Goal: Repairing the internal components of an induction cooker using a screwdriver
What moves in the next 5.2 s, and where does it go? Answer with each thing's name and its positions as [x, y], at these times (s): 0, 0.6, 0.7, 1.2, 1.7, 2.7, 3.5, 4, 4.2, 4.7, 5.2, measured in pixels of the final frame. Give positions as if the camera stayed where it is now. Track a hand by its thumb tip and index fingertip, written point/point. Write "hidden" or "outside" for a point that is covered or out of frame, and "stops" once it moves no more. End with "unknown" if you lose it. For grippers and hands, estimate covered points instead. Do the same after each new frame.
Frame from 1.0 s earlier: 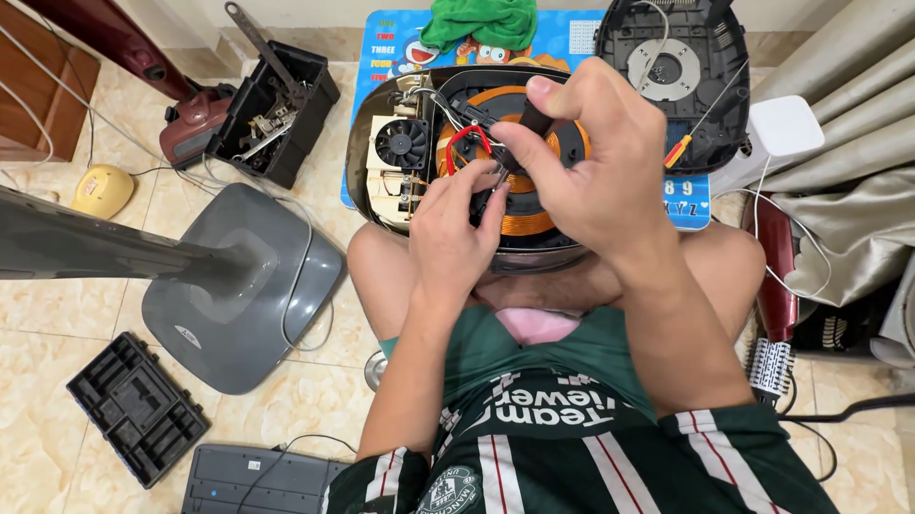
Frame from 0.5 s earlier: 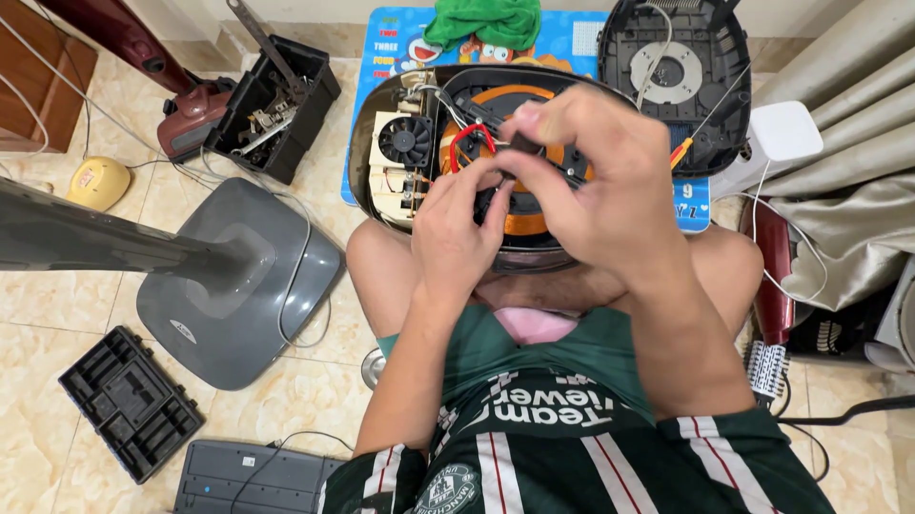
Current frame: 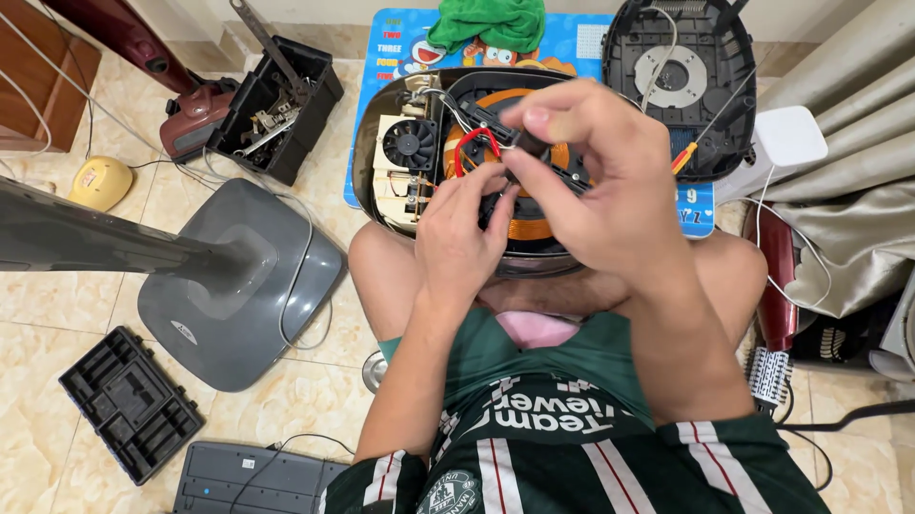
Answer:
black-handled screwdriver: [525, 147] [526, 151] [519, 153] [543, 135] [538, 140] hidden [660, 76] [683, 75] [695, 73] [727, 247] [657, 292]
left hand: [509, 192]/[498, 162] [509, 193]/[499, 162] [510, 193]/[499, 163] [514, 193]/[503, 163] [499, 201]/[492, 176] [512, 189]/[507, 176] [512, 183]/[510, 175] [512, 191]/[510, 182] [512, 193]/[510, 187] [578, 233]/[570, 210] [594, 277]/[606, 249]
right hand: [514, 155]/[535, 131] [512, 169]/[532, 142] [516, 172]/[533, 147] [520, 151]/[551, 126] [514, 152]/[541, 129] [736, 21]/[737, 27] [659, 90]/[671, 82] [678, 80]/[686, 74] [684, 73]/[691, 69] [658, 248]/[668, 237] [602, 298]/[605, 282]

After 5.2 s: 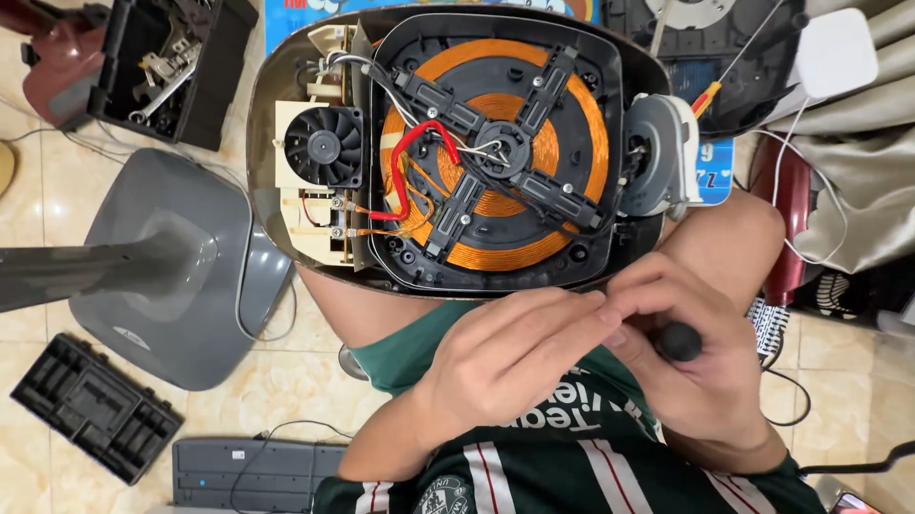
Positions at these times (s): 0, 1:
black-handled screwdriver: [672, 338] [745, 385]
left hand: [587, 343]/[606, 311] [570, 312]/[591, 278]
right hand: [598, 334]/[603, 321] [884, 499]/[855, 467]

